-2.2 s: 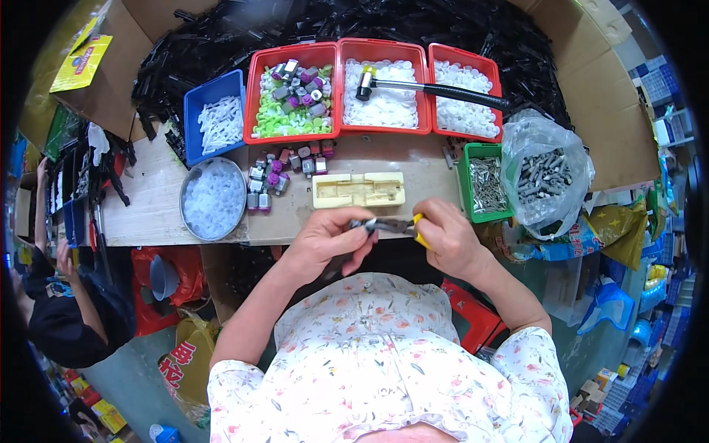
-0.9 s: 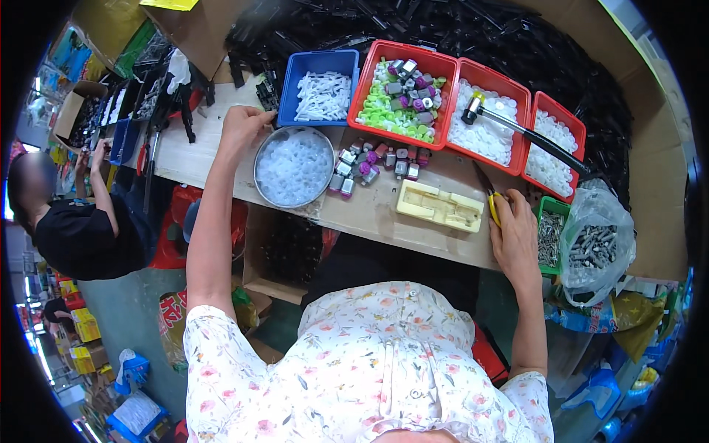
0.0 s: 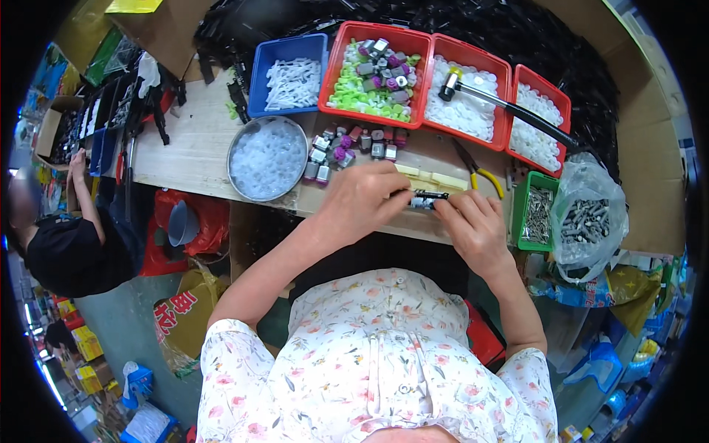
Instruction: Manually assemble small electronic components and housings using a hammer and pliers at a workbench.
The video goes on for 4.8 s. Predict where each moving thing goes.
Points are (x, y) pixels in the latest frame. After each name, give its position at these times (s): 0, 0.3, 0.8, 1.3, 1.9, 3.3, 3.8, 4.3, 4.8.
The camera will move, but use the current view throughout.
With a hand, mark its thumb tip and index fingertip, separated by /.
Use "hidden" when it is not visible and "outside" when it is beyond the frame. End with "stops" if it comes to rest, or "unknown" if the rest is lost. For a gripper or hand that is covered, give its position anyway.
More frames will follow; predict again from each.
black plastic housing: (424, 198) (415, 183) (413, 181) (414, 182) (411, 182) (414, 181) (424, 181) (435, 182) (435, 182)
left hand: (400, 201)/(401, 189) (363, 165)/(373, 153) (367, 152)/(377, 139) (361, 153)/(371, 136) (361, 156)/(372, 139) (360, 165)/(369, 146) (386, 195)/(392, 176) (388, 197)/(392, 173) (429, 103)/(433, 96)
right hand: (446, 219)/(440, 203) (442, 210)/(433, 191) (441, 208)/(429, 188) (440, 209)/(431, 189) (439, 199)/(420, 178) (399, 188)/(403, 173) (398, 193)/(399, 178) (514, 196)/(519, 184) (533, 210)/(535, 206)

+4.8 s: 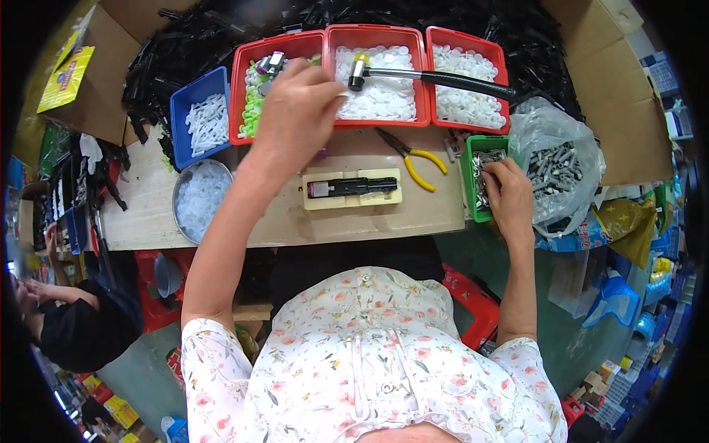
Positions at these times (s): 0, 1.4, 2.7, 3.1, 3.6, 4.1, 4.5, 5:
small green gear: hidden hidden (308, 155) (313, 162) (326, 175) (336, 194) (339, 188) (338, 188)
left hand: (333, 101)/(335, 93) (275, 120)/(277, 116) (299, 161)/(304, 150) (308, 171)/(311, 159) (315, 182)/(320, 173) (331, 204)/(333, 192) (335, 210)/(332, 195) (340, 213)/(339, 196)
right hand: (488, 174)/(489, 169) (400, 135)/(398, 128) (331, 166)/(327, 155) (338, 172)/(332, 161) (341, 192)/(345, 176) (353, 193)/(352, 183) (355, 187)/(354, 178) (354, 187)/(352, 178)

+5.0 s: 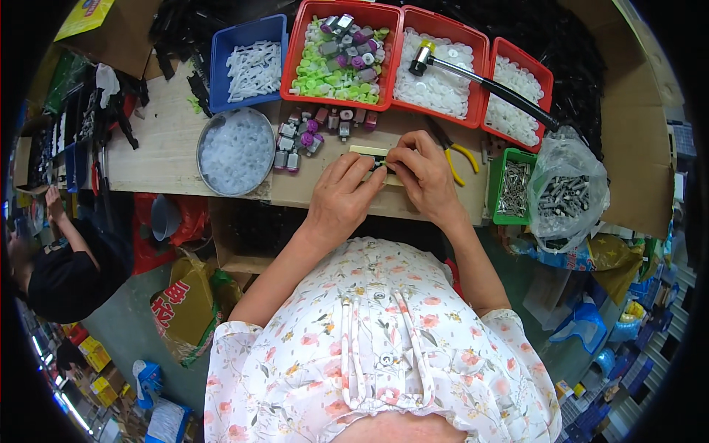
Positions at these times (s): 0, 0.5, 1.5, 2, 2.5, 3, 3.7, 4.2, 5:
white plastic gear: hidden hidden hidden (422, 123) (420, 131) (426, 144) (400, 156) (394, 165) hidden
thin metal pin: hidden hidden hidden (436, 136) (427, 139) (430, 149) (406, 159) hidden hidden
left hand: (374, 187)/(379, 171) (379, 185)/(380, 170) (407, 83)/(411, 79) (416, 124)/(419, 112) (414, 137)/(414, 126) (416, 148)/(417, 134) (393, 159)/(399, 162) (378, 179)/(376, 173) (373, 192)/(385, 171)
right hand: (393, 165)/(395, 157) (414, 168)/(416, 158) (513, 175)/(515, 170) (446, 146)/(451, 140) (435, 152)/(438, 145) (433, 159)/(439, 151) (412, 167)/(417, 156) (401, 173)/(404, 164) (399, 175)/(400, 167)

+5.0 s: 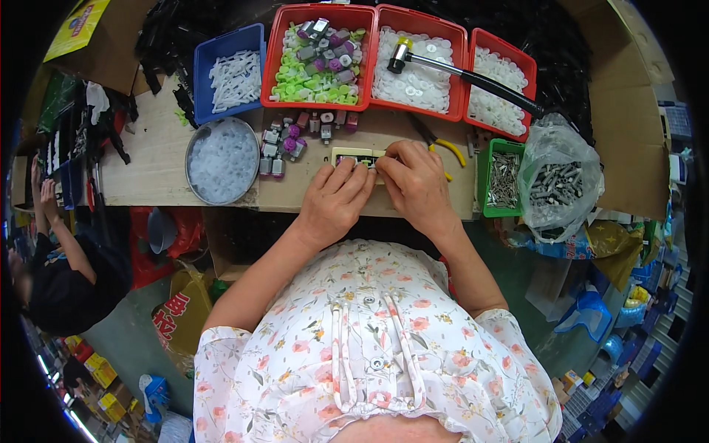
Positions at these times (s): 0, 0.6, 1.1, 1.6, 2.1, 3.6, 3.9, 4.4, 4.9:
white plastic gear: hidden hidden hidden hidden hidden (456, 132) (451, 135) (428, 146) (401, 160)
left hand: (360, 193)/(369, 171) (350, 195)/(364, 174) (356, 192)/(362, 173) (349, 189)/(365, 173) (437, 149)/(447, 139) (456, 128)/(460, 114) (441, 141)/(454, 124) (419, 158)/(429, 133) (403, 175)/(404, 152)
right hand: (384, 174)/(385, 166) (385, 176)/(381, 166) (384, 176)/(380, 167) (394, 173)/(392, 161) (500, 173)/(502, 168) (465, 148)/(471, 141) (453, 153)/(460, 144) (436, 158)/(441, 147) (415, 167)/(419, 159)

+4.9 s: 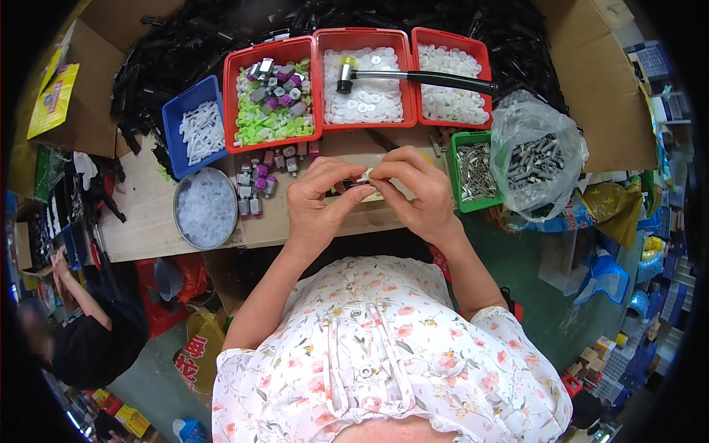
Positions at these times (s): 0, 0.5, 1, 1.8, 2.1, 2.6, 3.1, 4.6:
white plastic gear: (364, 177) (359, 182) (355, 189) (345, 187) stops
left hand: (369, 191)/(364, 169) (364, 195)/(360, 173) (362, 199)/(355, 176) (351, 213)/(348, 195) (349, 211)/(348, 195) (345, 209)/(347, 194) (342, 206)/(344, 193) (163, 178)/(161, 165)
right hand: (377, 181)/(378, 173) (372, 187)/(371, 177) (366, 193)/(366, 186) (359, 192)/(356, 184) (363, 191)/(354, 178) (363, 196)/(352, 180) (394, 187)/(386, 172) (535, 151)/(543, 152)

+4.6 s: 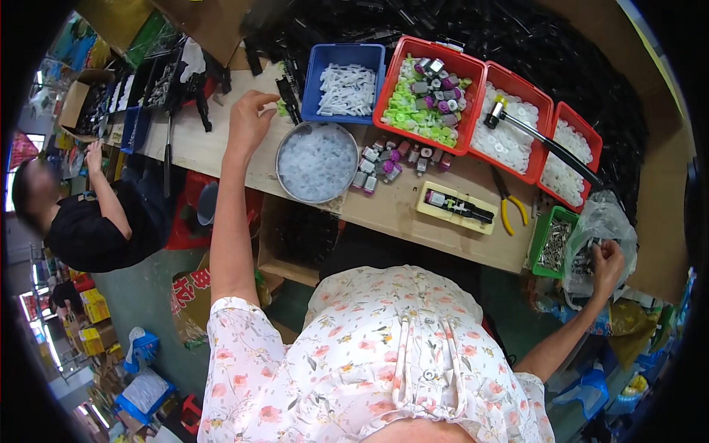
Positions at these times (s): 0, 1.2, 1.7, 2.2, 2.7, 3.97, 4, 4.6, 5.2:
green plastic lever: (281, 107) (304, 136) (422, 169) (441, 184) (457, 201) (462, 206) (462, 206) (460, 205) hidden
gray metal piece: hidden hidden (473, 193) (463, 198) (473, 208) stops
left hand: (272, 110)/(275, 98) (303, 143)/(298, 136) (405, 171)/(403, 158) (434, 190)/(434, 176) (447, 203)/(454, 191) (448, 224)/(456, 210) (448, 224)/(456, 210) unknown
right hand: (596, 246)/(602, 250) (592, 216)/(599, 217) (472, 203)/(480, 187) (471, 215)/(478, 203) (482, 223)/(488, 210) stops

